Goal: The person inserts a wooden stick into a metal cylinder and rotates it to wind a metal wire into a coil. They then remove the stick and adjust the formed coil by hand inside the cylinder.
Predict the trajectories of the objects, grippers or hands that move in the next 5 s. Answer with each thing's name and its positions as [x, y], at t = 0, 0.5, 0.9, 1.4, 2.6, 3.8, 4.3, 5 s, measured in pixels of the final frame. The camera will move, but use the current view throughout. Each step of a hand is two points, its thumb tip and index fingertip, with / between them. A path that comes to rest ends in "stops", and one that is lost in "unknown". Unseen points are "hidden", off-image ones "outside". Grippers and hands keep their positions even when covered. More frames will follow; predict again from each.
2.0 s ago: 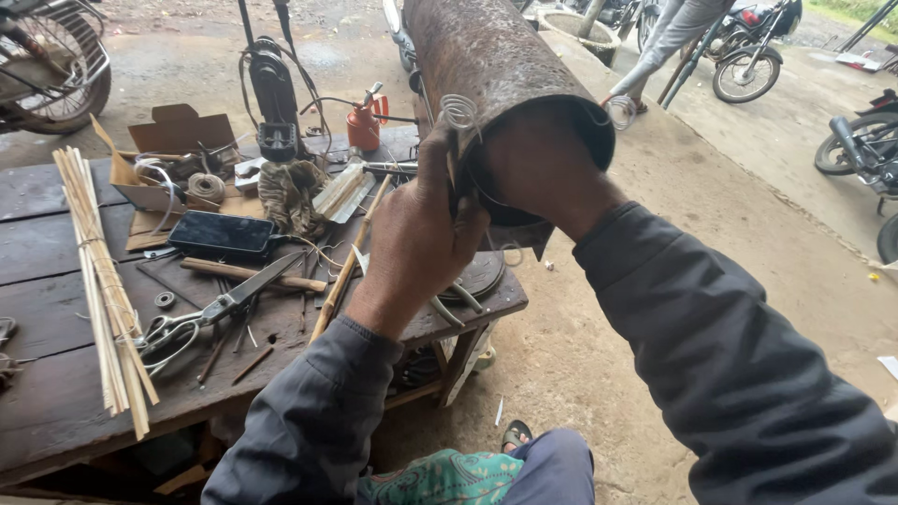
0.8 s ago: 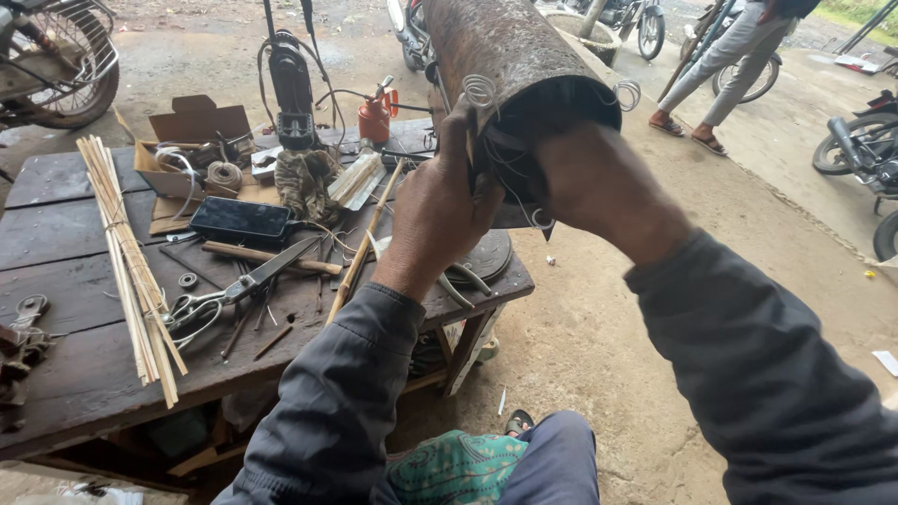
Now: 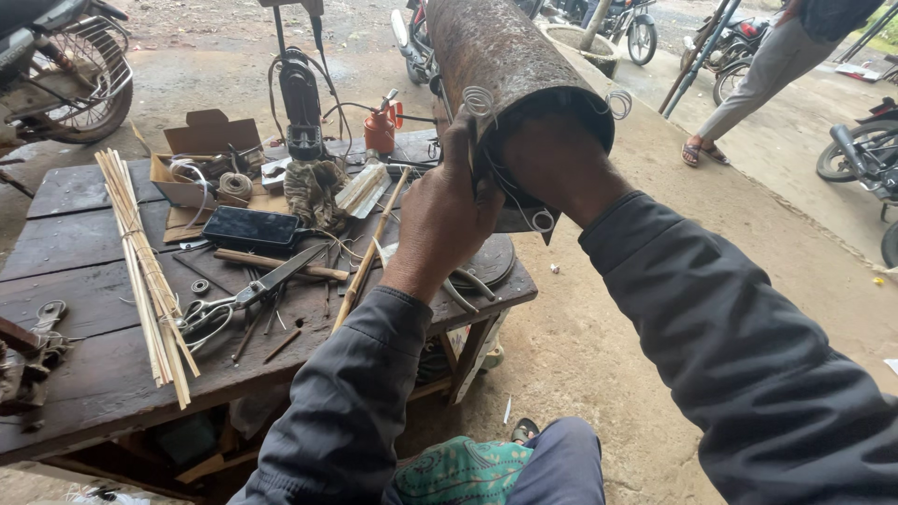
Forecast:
rusty metal cylinder: [511, 76] [515, 77] [516, 80] [520, 93] [507, 70] [500, 75] [516, 85] [516, 85]
coil of white wire: [497, 154] [500, 154] [525, 130] [543, 122] [539, 128] [519, 129] stops
left hand: [485, 179]/[462, 120] [486, 179]/[460, 115] [489, 184]/[460, 117] [479, 189]/[461, 122] [504, 179]/[481, 101] [483, 177]/[456, 106] [468, 196]/[459, 174] [473, 193]/[468, 141]
right hand: [517, 156]/[512, 153] [514, 160]/[497, 139] [514, 224]/[507, 150] [497, 196]/[492, 157] [576, 193]/[558, 173] [563, 244]/[551, 229] [592, 290]/[592, 267] [555, 170]/[553, 176]

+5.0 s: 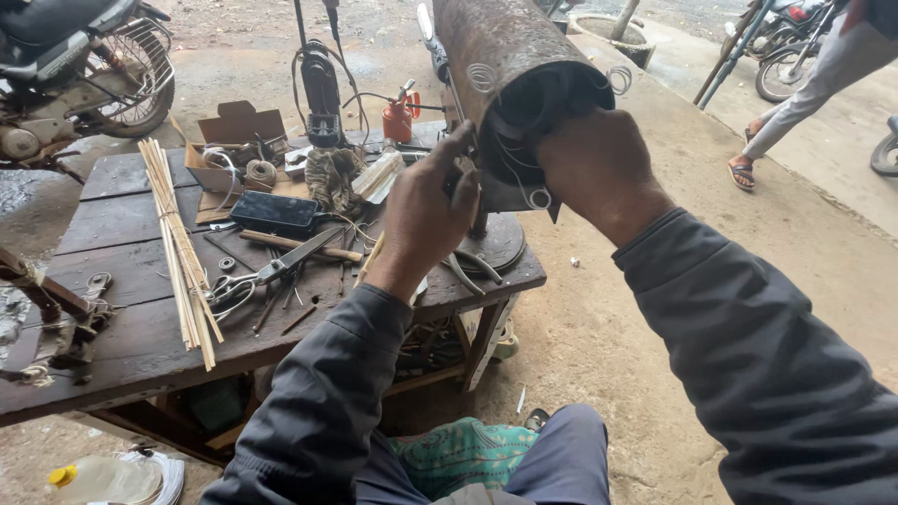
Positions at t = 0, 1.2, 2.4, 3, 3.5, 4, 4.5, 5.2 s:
coil of white wire: [522, 112] [512, 123] [514, 124] [517, 131] [515, 130] hidden hidden hidden
left hand: [472, 172]/[467, 121] [497, 206]/[499, 197] [493, 233]/[515, 199] [495, 236]/[512, 209] [499, 212]/[505, 205] [487, 215]/[496, 211] [481, 227]/[488, 211] [488, 231]/[496, 219]
right hand: [557, 152]/[556, 158] [540, 141]/[540, 142] [546, 125]/[542, 127] [545, 123]/[535, 110] [536, 124]/[520, 109] [533, 147]/[519, 136] [501, 138]/[484, 106] [515, 142]/[513, 131]

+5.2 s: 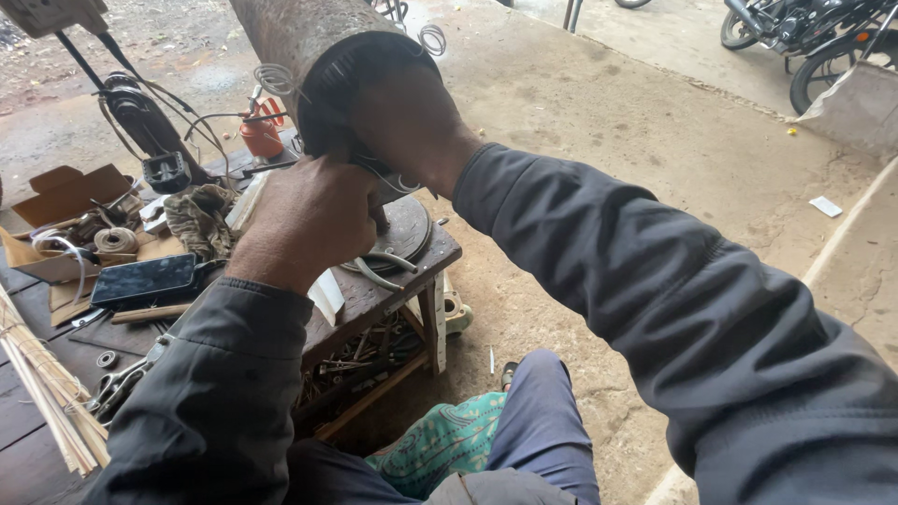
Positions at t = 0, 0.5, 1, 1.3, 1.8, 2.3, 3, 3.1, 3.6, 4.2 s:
rusty metal cylinder: [331, 45] [287, 74] [342, 50] [339, 33] [324, 29] [324, 25] [329, 31] [329, 31] [337, 39] [328, 38]
left hand: [365, 223]/[371, 208] [374, 202]/[378, 189] [399, 188]/[413, 164] [389, 198]/[393, 191] [377, 209]/[373, 193] [388, 206]/[382, 192] [396, 189]/[401, 182] [393, 196]/[398, 185] [391, 211]/[389, 195] [389, 201]/[395, 188]

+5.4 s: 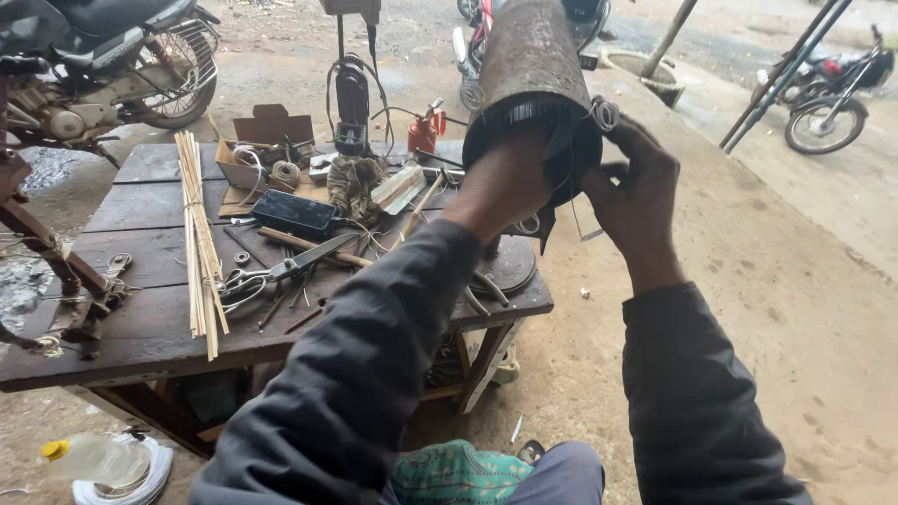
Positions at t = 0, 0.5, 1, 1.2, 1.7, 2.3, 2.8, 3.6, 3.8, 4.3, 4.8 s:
coil of white wire: [556, 137] [551, 126] [549, 125] [532, 138] [532, 138] [548, 126] [569, 122] [560, 125] [561, 124] [564, 129] [555, 129]
left hand: [547, 170]/[552, 144] [557, 175]/[567, 134] [561, 162]/[575, 131] [510, 206]/[521, 191] [496, 228]/[507, 193] [561, 166]/[559, 132] [590, 156]/[576, 132] [573, 159]/[576, 128] [575, 163]/[573, 132] [581, 185]/[564, 161] [545, 177]/[545, 180]
right hand: [587, 162]/[594, 108] [583, 160]/[596, 117] [588, 166]/[593, 118] [587, 168]/[598, 111] [574, 164]/[591, 116] [580, 179]/[593, 125] [597, 172]/[609, 130] [590, 171]/[605, 131] [585, 180]/[604, 140] [583, 181]/[608, 139] [588, 181]/[610, 133]

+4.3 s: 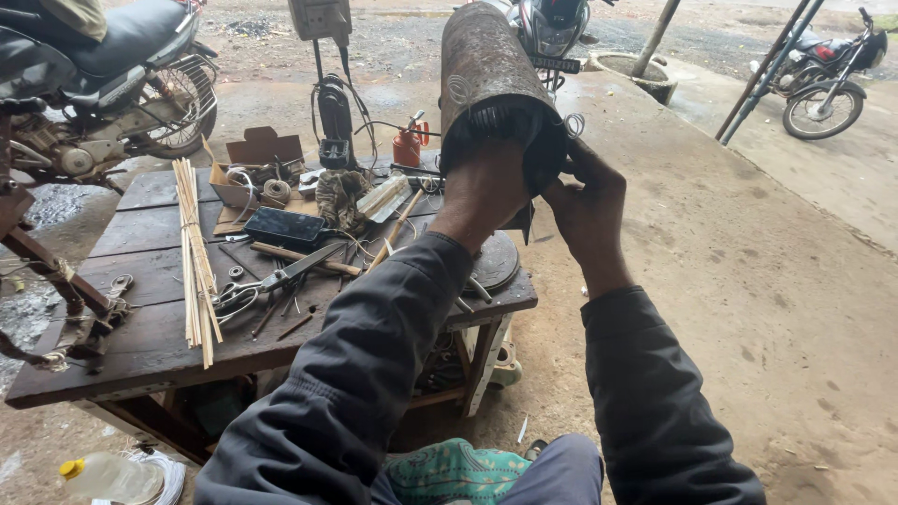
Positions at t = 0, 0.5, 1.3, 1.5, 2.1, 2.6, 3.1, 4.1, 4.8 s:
rusty metal cylinder: [497, 93] [497, 93] [483, 89] [482, 95] [480, 98] [479, 90] [469, 92] [486, 88] [489, 93]
coil of white wire: [516, 126] [509, 127] [502, 126] [495, 125] [496, 124] [485, 125] [468, 134] [477, 119] [480, 118]
left hand: [538, 177]/[522, 156] [506, 173]/[507, 176] [486, 162]/[486, 143] [488, 163]/[487, 153] [496, 155]/[496, 153] [487, 184]/[493, 159] [453, 215]/[448, 189] [471, 175]/[470, 175] [458, 161]/[457, 168]
right hand: [537, 173]/[558, 132] [541, 173]/[557, 126] [516, 176]/[538, 127] [516, 177]/[537, 130] [517, 177]/[537, 131] [545, 169]/[561, 137] [501, 152]/[500, 156] [485, 146]/[483, 130] [477, 143]/[476, 127]

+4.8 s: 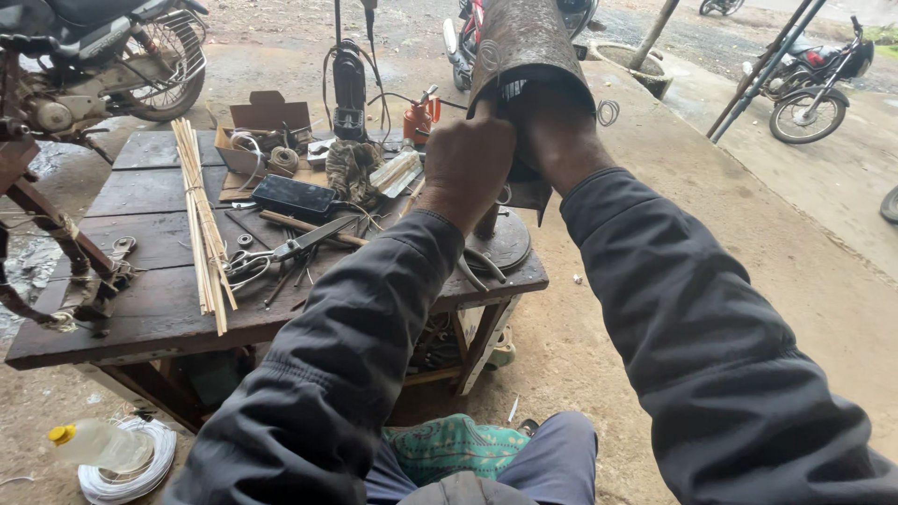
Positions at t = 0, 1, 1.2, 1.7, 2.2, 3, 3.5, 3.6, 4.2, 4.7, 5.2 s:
rusty metal cylinder: [530, 70] [530, 63] [527, 66] [524, 64] [534, 76] [528, 76] [526, 78] [525, 79] [529, 78] [523, 79] [518, 86]
coil of white wire: [516, 95] [515, 94] [518, 97] [525, 105] [533, 113] [536, 117] [537, 118] [537, 117] [540, 117] [537, 112] [535, 110]
left hand: [495, 137]/[493, 145] [490, 150]/[487, 146] [496, 147]/[493, 150] [505, 144]/[503, 146] [497, 153]/[491, 145] [495, 149]/[525, 110] [497, 141]/[518, 120] [500, 137]/[517, 121] [508, 154]/[528, 114] [513, 152]/[529, 112] [518, 156]/[516, 132]
right hand: [511, 121]/[510, 105] [498, 135]/[506, 110] [507, 132]/[511, 105] [511, 130]/[509, 112] [494, 387]/[494, 378] [546, 444]/[546, 435] stops

